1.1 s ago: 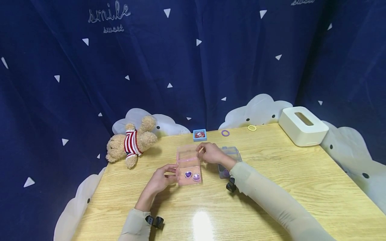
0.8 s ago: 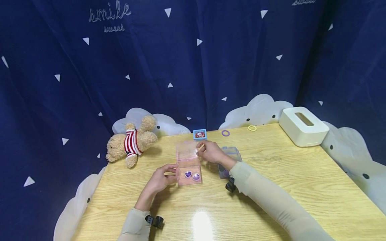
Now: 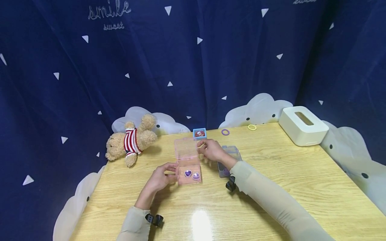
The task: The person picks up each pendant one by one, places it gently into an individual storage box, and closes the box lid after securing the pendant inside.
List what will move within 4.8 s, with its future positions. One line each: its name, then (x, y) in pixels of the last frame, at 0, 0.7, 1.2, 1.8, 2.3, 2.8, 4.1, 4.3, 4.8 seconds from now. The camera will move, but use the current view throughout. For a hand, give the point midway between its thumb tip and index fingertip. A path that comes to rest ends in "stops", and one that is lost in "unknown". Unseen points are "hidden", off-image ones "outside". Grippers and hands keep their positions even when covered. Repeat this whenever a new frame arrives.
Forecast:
left hand: (180, 171) (180, 171) (180, 171) (179, 173) (179, 169) (179, 169) (190, 162) (196, 162) (212, 163)
right hand: (199, 149) (200, 146) (199, 153) (200, 162) (200, 164) (199, 165) (221, 149) (225, 147) (234, 144)

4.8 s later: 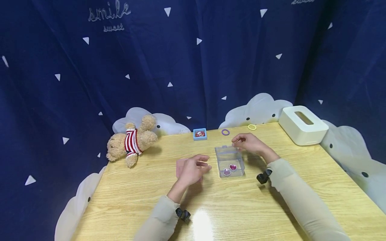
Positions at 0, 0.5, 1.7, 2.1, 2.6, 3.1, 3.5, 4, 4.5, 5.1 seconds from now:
left hand: (212, 163) (219, 165) (222, 164) stops
right hand: (234, 144) (238, 144) (239, 147) (240, 146) (240, 142) (242, 142) (244, 145) (243, 152) (244, 155) (244, 156)

